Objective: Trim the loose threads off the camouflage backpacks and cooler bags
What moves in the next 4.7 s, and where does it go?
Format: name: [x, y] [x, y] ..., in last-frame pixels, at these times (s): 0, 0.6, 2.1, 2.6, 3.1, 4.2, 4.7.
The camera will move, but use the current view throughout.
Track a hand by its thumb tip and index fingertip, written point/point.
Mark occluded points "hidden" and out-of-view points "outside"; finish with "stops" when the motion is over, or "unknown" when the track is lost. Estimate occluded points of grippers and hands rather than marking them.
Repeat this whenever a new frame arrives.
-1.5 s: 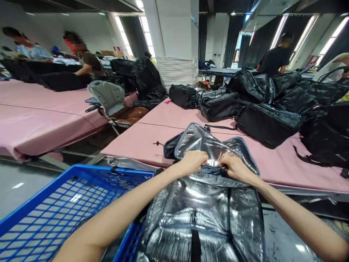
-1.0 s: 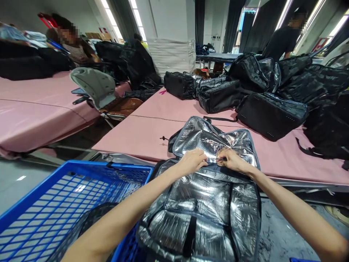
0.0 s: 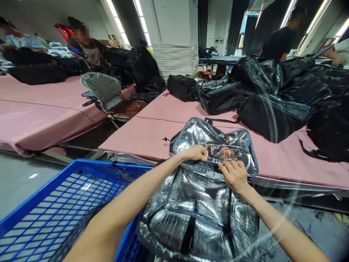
left hand: [204, 160]/[202, 161] [203, 160]/[201, 161] [203, 161]/[202, 162] [204, 161]/[202, 162] [205, 161]/[202, 162] [203, 160]/[201, 162] [210, 165]/[209, 164]

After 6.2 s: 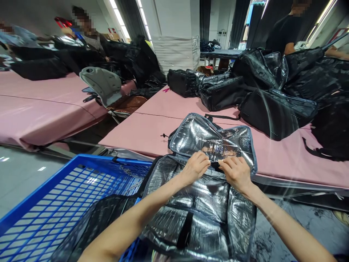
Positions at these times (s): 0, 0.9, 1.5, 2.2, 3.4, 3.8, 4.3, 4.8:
camouflage cooler backpack with silver lining: [202, 186] [201, 186] [201, 188] [201, 187] [199, 188] [198, 185] [200, 178] [211, 167]
small black thread snips: [216, 164] [230, 165] [230, 167] [232, 168] [221, 171] [211, 163] [261, 159] hidden
left hand: [209, 165]/[210, 166] [216, 161]/[214, 164] [215, 166]/[212, 168] [221, 171]/[219, 172] [198, 162]/[197, 169] [197, 162]/[196, 169] [166, 148]/[168, 151] [209, 117]/[209, 115]
right hand: [221, 164]/[219, 162] [236, 166]/[234, 164] [236, 168]/[235, 167] [238, 169]/[236, 167] [219, 167]/[216, 162] [214, 162]/[213, 160] [249, 157]/[251, 151] [245, 127]/[249, 130]

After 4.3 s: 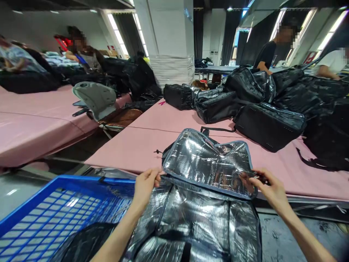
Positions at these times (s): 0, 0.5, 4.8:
camouflage cooler backpack with silver lining: [199, 204] [210, 186] [216, 166]
left hand: [161, 169]/[163, 172] [206, 132]/[206, 130] [204, 165]/[204, 161]
right hand: [250, 176]/[250, 169] [242, 141]/[246, 145] unknown

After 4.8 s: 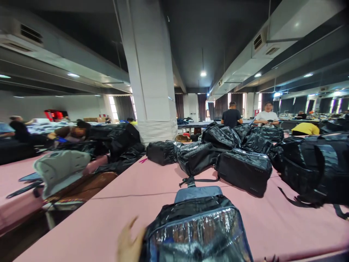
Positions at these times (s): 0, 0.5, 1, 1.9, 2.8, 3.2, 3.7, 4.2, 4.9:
camouflage cooler backpack with silver lining: [196, 233] [193, 246] [188, 260] outside outside outside outside outside outside
small black thread snips: hidden hidden outside outside outside outside [253, 236] [237, 231] [237, 233]

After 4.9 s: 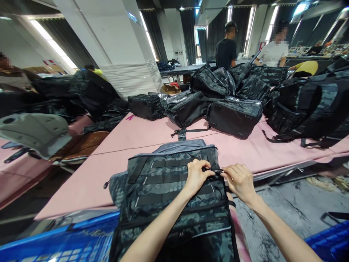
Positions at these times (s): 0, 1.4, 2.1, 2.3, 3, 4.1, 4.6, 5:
small black thread snips: [219, 172] [229, 161] [236, 155] [234, 155] [220, 168] [217, 167] [219, 170] [217, 171]
left hand: [213, 172]/[211, 169] [217, 163]/[215, 161] [208, 164]/[211, 165] [209, 170]/[212, 170] stops
right hand: [223, 172]/[223, 172] [226, 159]/[227, 165] [228, 155]/[229, 159] [226, 154]/[226, 158] [223, 169]/[223, 166] [220, 168]/[220, 167] [222, 171]/[221, 170] [220, 172]/[220, 171]

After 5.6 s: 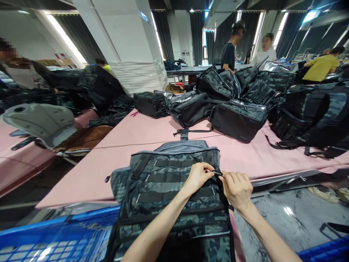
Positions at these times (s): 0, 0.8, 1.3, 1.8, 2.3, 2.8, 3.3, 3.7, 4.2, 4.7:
camouflage cooler backpack with silver lining: [174, 205] [176, 206] [175, 207] [177, 208] [177, 207] [174, 206] [176, 205] [176, 207] [170, 213] [164, 203]
small black thread snips: [218, 173] [220, 173] [220, 174] [232, 174] [230, 165] [226, 161] [228, 163] [231, 161] [215, 170] [144, 168]
left hand: [213, 173]/[214, 171] [213, 173]/[214, 170] [213, 173]/[214, 170] [211, 170]/[210, 176] [197, 163]/[196, 173] [212, 166]/[215, 170] [211, 164]/[210, 166] [199, 156]/[197, 171] [122, 177]/[125, 187] [128, 177]/[134, 170]
right hand: [222, 176]/[223, 174] [223, 176]/[224, 175] [223, 176]/[223, 175] [230, 175]/[228, 172] [220, 167]/[221, 159] [219, 161]/[220, 165] [222, 162]/[223, 166] [224, 160]/[224, 164] [204, 172]/[201, 174] [143, 171]/[146, 168]

